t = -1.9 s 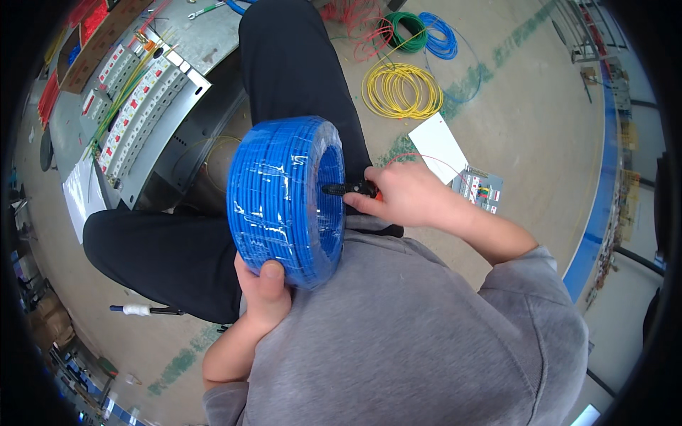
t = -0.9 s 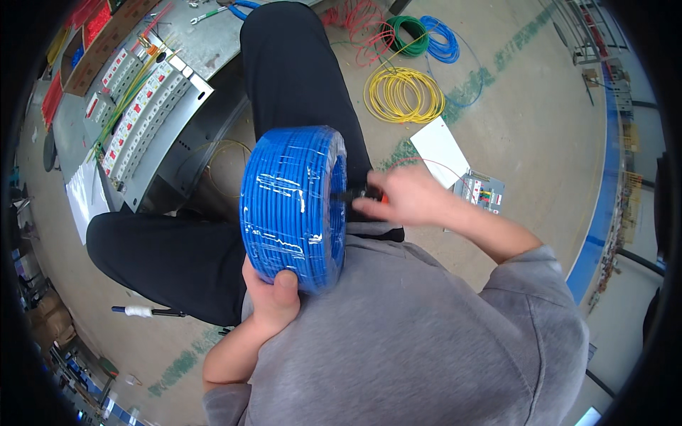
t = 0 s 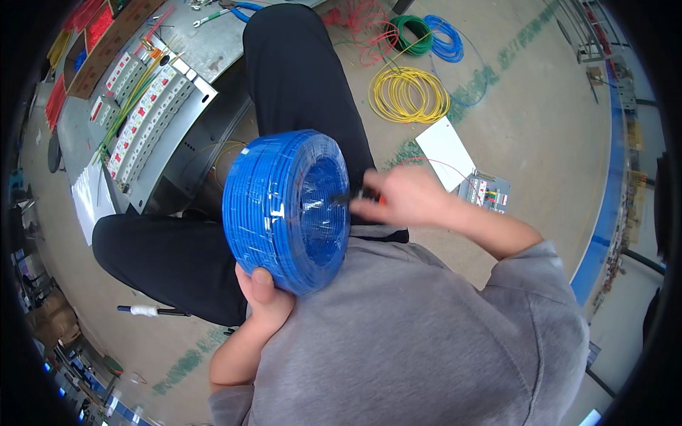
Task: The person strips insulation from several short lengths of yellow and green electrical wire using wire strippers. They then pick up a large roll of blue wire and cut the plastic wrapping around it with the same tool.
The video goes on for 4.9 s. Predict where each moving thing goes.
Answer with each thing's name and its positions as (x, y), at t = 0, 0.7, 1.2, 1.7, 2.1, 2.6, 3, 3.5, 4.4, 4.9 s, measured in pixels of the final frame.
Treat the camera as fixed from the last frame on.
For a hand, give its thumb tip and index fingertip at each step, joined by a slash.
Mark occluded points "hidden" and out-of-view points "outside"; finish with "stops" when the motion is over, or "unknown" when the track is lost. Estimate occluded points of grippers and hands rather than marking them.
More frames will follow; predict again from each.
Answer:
large plastic-wrapped roll of blue wire: (287, 211) (284, 207) (284, 207) (285, 207) (289, 209) (287, 210) (289, 208) (292, 208) (279, 210) (300, 191)
wire strippers with orange handles: (364, 195) (364, 175) (364, 177) (360, 187) (358, 228) (353, 233) (356, 207) (356, 227) (372, 193) (386, 138)
left hand: (254, 271)/(267, 222) (248, 267)/(265, 224) (253, 268)/(265, 219) (258, 272)/(270, 220) (262, 274)/(272, 223) (261, 274)/(269, 219) (278, 279)/(277, 218) (280, 284)/(280, 222) (187, 194)/(246, 204) (247, 271)/(295, 231)
right hand: (352, 212)/(381, 197) (353, 191)/(384, 176) (353, 197)/(383, 182) (355, 196)/(383, 200) (354, 238)/(382, 237) (352, 241)/(371, 248) (356, 215)/(381, 228) (355, 226)/(377, 237) (361, 209)/(352, 200) (372, 162)/(356, 136)

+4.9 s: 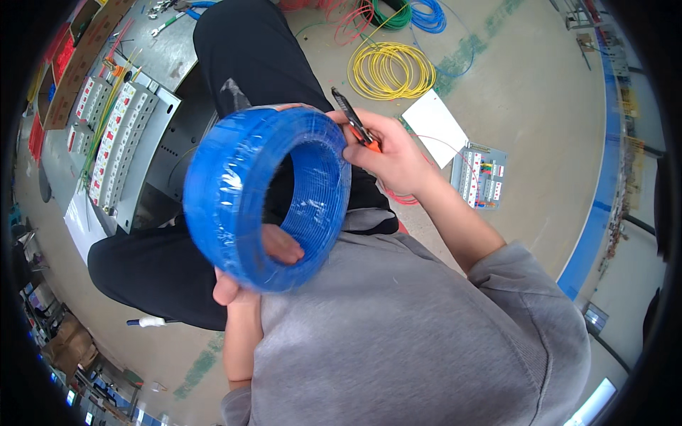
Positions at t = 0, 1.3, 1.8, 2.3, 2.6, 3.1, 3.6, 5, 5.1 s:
large plastic-wrapped roll of blue wire: (267, 198) (294, 212) (288, 211) (286, 215) (284, 215) (283, 210) (281, 209) (279, 211) (278, 205)
wire strippers with orange handles: (359, 127) (366, 195) (362, 204) (359, 229) (359, 232) (364, 211) (366, 208) (367, 199) (370, 170)
left hand: (223, 290)/(268, 241) (285, 297)/(289, 244) (266, 290)/(260, 225) (247, 285)/(271, 223) (255, 286)/(266, 219) (243, 284)/(270, 219) (224, 269)/(277, 225) (219, 264)/(267, 218) (231, 268)/(258, 209)
right hand: (346, 155)/(325, 128) (357, 210)/(372, 191) (358, 217)/(367, 194) (358, 244)/(365, 223) (358, 247)/(369, 226) (357, 224)/(369, 207) (362, 222)/(367, 196) (367, 212)/(365, 190) (368, 187)/(366, 165)

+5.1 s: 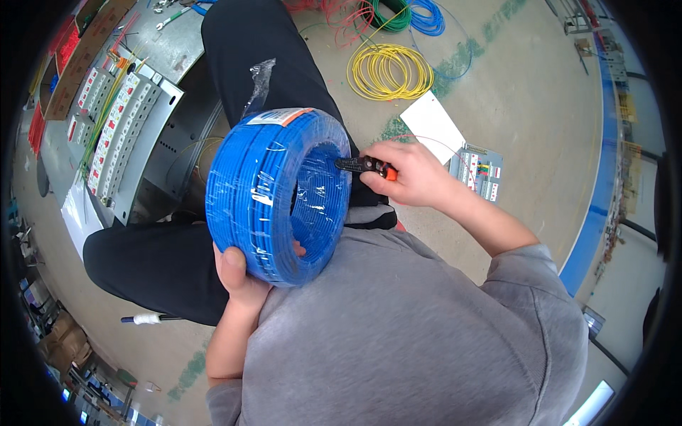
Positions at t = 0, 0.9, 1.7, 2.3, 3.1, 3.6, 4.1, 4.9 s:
large plastic-wrapped roll of blue wire: (278, 196) (282, 201) (278, 200) (280, 199) (276, 197) (274, 185) (294, 178) (302, 175)
wire strippers with orange handles: (369, 165) (368, 184) (366, 193) (372, 189) (378, 190) (347, 135) (362, 124) (348, 109)
left hand: (229, 256)/(257, 201) (233, 257)/(273, 210) (230, 253)/(262, 205) (232, 253)/(262, 203) (214, 246)/(263, 205) (195, 207)/(242, 232) (258, 175)/(228, 150) (267, 153)/(232, 151)
right hand: (366, 181)/(365, 161) (363, 197)/(367, 177) (363, 207)/(364, 190) (368, 205)/(372, 183) (374, 208)/(376, 192) (320, 166)/(329, 136) (333, 157)/(356, 129) (324, 148)/(350, 114)

